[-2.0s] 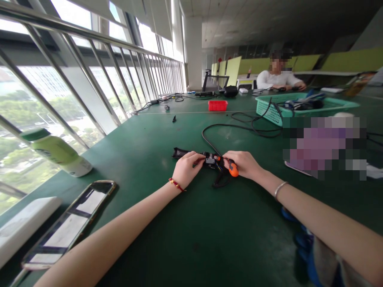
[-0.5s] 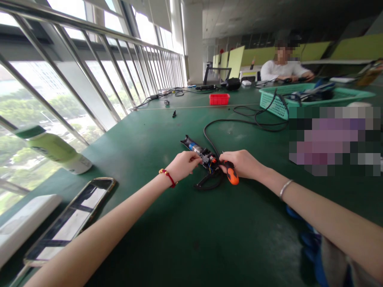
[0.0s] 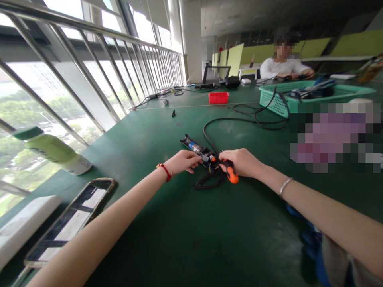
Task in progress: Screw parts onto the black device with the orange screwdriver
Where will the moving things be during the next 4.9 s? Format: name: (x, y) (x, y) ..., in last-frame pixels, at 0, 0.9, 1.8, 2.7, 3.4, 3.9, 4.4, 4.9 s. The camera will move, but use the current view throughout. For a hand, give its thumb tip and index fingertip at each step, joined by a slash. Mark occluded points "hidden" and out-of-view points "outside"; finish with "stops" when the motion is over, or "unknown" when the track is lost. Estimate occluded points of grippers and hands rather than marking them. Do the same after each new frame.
orange and black screwdriver: (230, 171) (231, 171) (230, 170) (231, 171) (234, 162) (243, 151) stops
black corded device with open casing: (202, 153) (201, 153) (202, 154) (201, 153) (202, 155) (201, 149) (198, 146) (199, 145)
left hand: (206, 159)/(203, 165) (207, 157)/(203, 162) (197, 149)/(200, 149) (207, 161)/(209, 161) (199, 159)/(204, 148) (202, 155)/(201, 143) (204, 152)/(201, 142) (205, 152)/(201, 142)
right hand: (222, 165)/(222, 165) (222, 165)/(222, 165) (222, 165)/(223, 165) (223, 165)/(222, 165) (225, 155)/(225, 152) (226, 147)/(228, 146) (231, 143)/(235, 144) (229, 144)/(235, 148)

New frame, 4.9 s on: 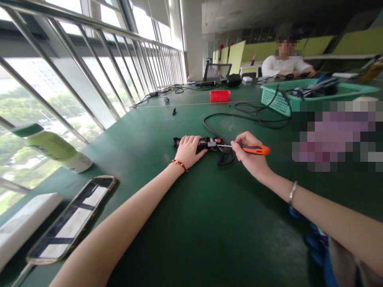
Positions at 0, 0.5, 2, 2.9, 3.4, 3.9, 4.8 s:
right hand: (231, 143)/(237, 147) (232, 142)/(238, 146) (233, 142)/(235, 143) (233, 145)/(237, 139) (232, 145)/(237, 136) (232, 146)/(238, 138) (231, 146)/(234, 139)

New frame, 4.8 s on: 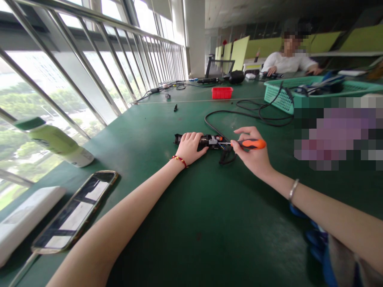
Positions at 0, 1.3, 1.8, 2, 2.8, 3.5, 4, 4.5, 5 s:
orange and black screwdriver: (245, 144) (244, 147) (244, 146) (242, 141) (241, 144) (243, 149) (252, 152) (253, 152) (242, 134)
left hand: (207, 147)/(204, 137) (207, 148)/(203, 137) (207, 148)/(203, 137) (207, 148)/(203, 137) (207, 148)/(204, 137) (224, 150)/(229, 136) (252, 157)/(271, 144) (254, 158)/(261, 148) (248, 138)/(240, 130)
right hand: (232, 142)/(236, 135) (232, 143)/(235, 141) (232, 143)/(233, 140) (233, 144)/(235, 140) (232, 145)/(235, 138) (229, 146)/(230, 147) unknown

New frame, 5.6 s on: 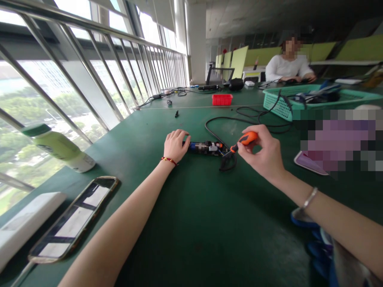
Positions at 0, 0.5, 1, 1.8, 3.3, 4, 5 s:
orange and black screwdriver: (243, 142) (250, 132) (271, 113) (232, 128) stops
left hand: (192, 138)/(191, 137) (195, 143)/(194, 145) stops
right hand: (238, 147)/(241, 138) (248, 135)/(246, 132) (276, 106)/(275, 103) (235, 125)/(232, 125) stops

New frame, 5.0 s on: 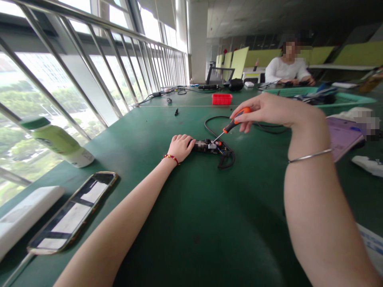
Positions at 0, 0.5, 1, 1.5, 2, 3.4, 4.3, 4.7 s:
orange and black screwdriver: (232, 125) (230, 126) (228, 124) (225, 124) (227, 127) stops
right hand: (233, 122)/(229, 122) (231, 122)/(229, 123) (226, 123)/(224, 120) (223, 120)/(223, 117) (224, 118)/(230, 126) (222, 119)/(222, 117) (222, 124)/(226, 129) (223, 125)/(224, 122)

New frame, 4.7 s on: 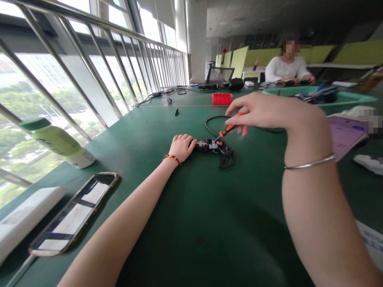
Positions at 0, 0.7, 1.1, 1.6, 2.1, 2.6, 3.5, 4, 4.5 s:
right hand: (225, 124)/(225, 121) (221, 120)/(226, 128) (221, 126)/(224, 128) (221, 131)/(220, 124) (224, 128)/(223, 124) (226, 127)/(225, 125) (222, 116)/(231, 130) (224, 123)/(227, 126) (224, 125)/(228, 130)

